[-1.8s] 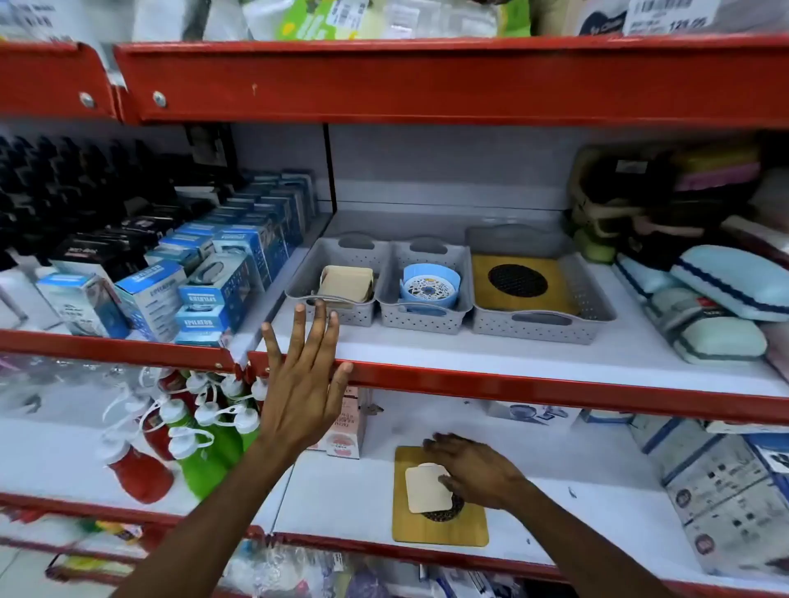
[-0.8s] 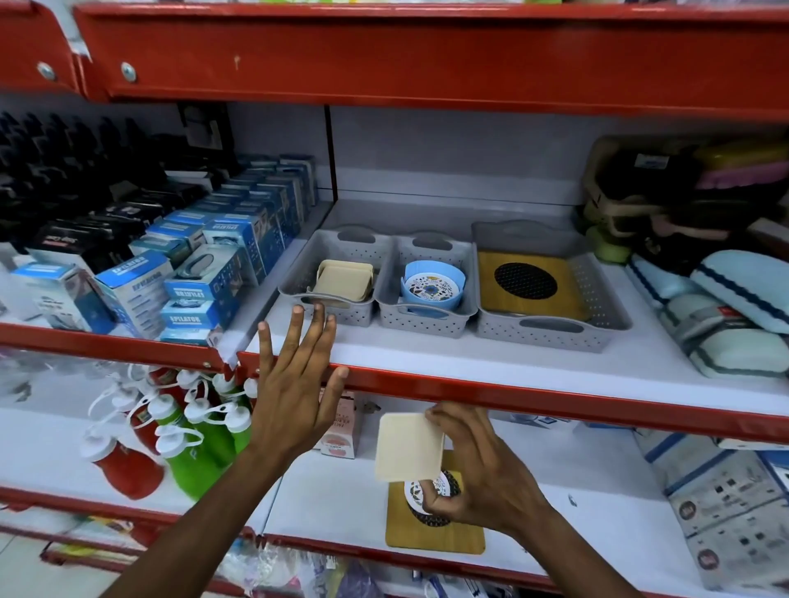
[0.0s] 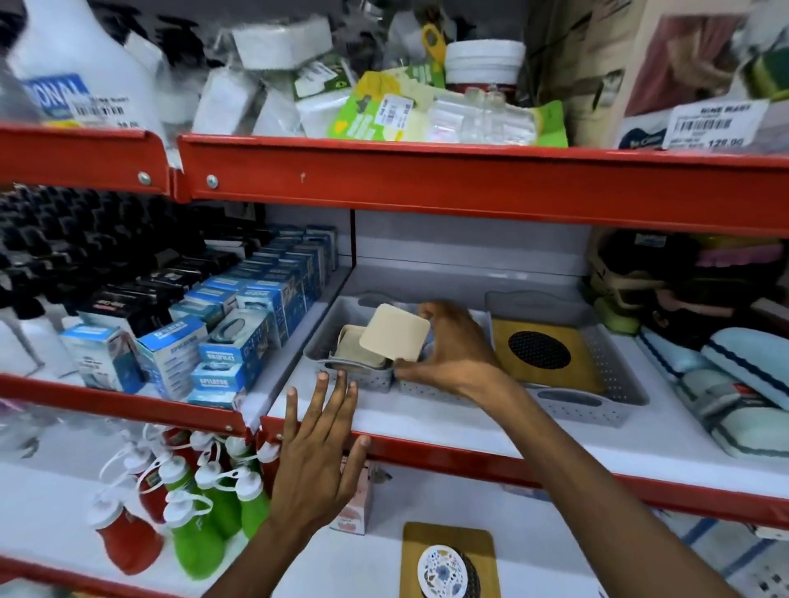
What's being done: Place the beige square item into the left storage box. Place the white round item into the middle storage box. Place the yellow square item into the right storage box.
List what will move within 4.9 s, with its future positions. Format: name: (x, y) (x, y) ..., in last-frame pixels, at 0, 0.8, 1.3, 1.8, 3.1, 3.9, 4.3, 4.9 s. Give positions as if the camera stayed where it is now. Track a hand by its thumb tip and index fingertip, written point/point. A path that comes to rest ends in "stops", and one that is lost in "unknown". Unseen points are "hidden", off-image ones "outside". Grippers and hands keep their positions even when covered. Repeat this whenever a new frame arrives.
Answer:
beige square coaster: (394, 333) (364, 344) stops
white round patterned coaster: (443, 572) (443, 572) (443, 572) (442, 575) (457, 385) (450, 351) stops
left hand: (365, 436)/(355, 384) (366, 437)/(357, 385) (365, 433)/(355, 386) (368, 433)/(355, 385) (369, 436)/(358, 386) (369, 435)/(357, 386) (405, 529)/(400, 472) (426, 575)/(405, 559)
right hand: (393, 374)/(419, 324) (395, 418)/(403, 334) (464, 577)/(439, 522) outside/(445, 540) (438, 419)/(484, 354) (446, 351)/(465, 330) (494, 512)/(483, 473) (498, 589)/(497, 597)

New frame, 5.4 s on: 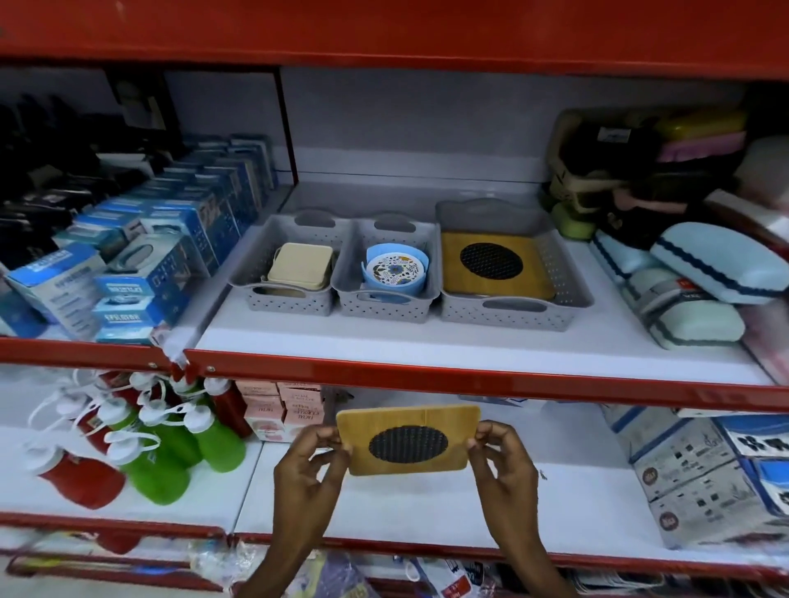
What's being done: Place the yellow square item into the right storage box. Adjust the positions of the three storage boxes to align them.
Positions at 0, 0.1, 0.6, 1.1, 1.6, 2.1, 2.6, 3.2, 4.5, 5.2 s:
beige square coaster: (301, 265) (301, 265) (301, 265) (301, 265) (301, 265) (301, 265) (301, 265) (301, 265) (298, 265) (280, 293)
white round patterned coaster: (396, 270) (396, 270) (396, 270) (396, 270) (396, 270) (396, 270) (396, 270) (395, 267) hidden (367, 291)
yellow square trivet with black mesh center: (408, 441) (410, 417) (420, 294) (467, 271) (509, 229) (501, 254) (492, 255) stops
small gray basket with beige coasters: (295, 263) (295, 263) (295, 263) (295, 263) (295, 263) (295, 263) (295, 263) (295, 263) (295, 263) (278, 291)
small gray basket with blue coaster holder: (390, 269) (390, 269) (390, 269) (390, 269) (390, 269) (390, 269) (390, 269) (390, 269) (390, 269) (377, 292)
left hand: (345, 448)/(349, 438) (343, 423)/(345, 411) (339, 289)/(339, 257) (394, 265)/(401, 258) (483, 255)/(491, 245) (481, 267)/(481, 274) (454, 236)/(466, 235) (357, 264)/(384, 275) (273, 260)/(296, 261) (269, 329)/(296, 322)
right hand: (470, 442)/(472, 434) (481, 416)/(485, 408) (501, 300)/(508, 276) (532, 333)/(505, 291) (546, 263)/(521, 232) (541, 277)/(531, 273) (514, 262)/(503, 267) (420, 266)/(435, 286) (316, 259)/(318, 267) (365, 343)/(355, 345)

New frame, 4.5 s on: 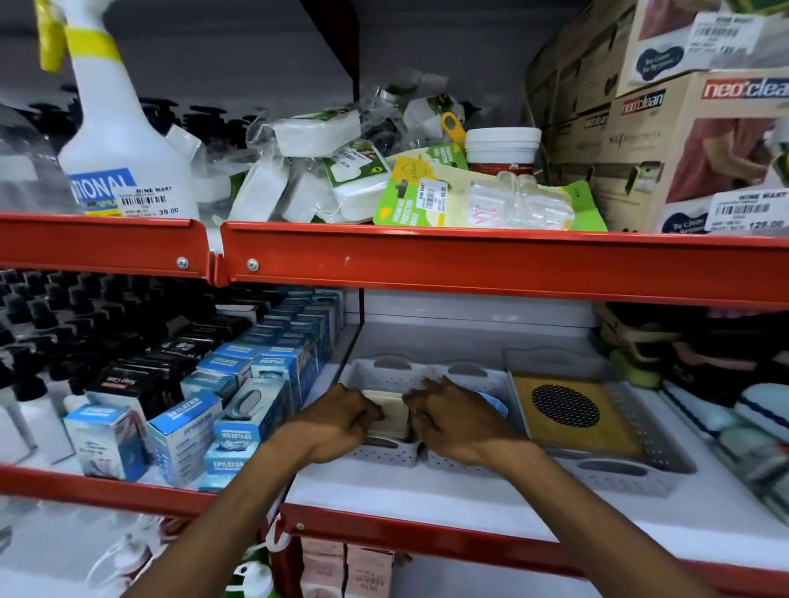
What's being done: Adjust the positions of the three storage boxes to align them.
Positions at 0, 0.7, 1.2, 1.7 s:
beige square coaster: (386, 413) (377, 445) (378, 451) (379, 451)
white round patterned coaster: hidden (477, 458) (488, 473) (489, 470)
yellow square trivet with black mesh center: (568, 411) (568, 411) (568, 411) (575, 431)
small gray basket with beige coasters: (378, 408) (373, 443) stops
small gray basket with blue coaster holder: (475, 413) (479, 453) (480, 465) (487, 465)
large gray perforated basket: (589, 419) (589, 419) (589, 419) (603, 447)
left hand: (369, 410)/(385, 409) (373, 488)/(399, 480) (386, 506)/(405, 493) (398, 507)/(414, 498)
right hand: (413, 413)/(410, 418) (476, 512)/(463, 512) (527, 462)/(520, 447) (599, 511)/(572, 496)

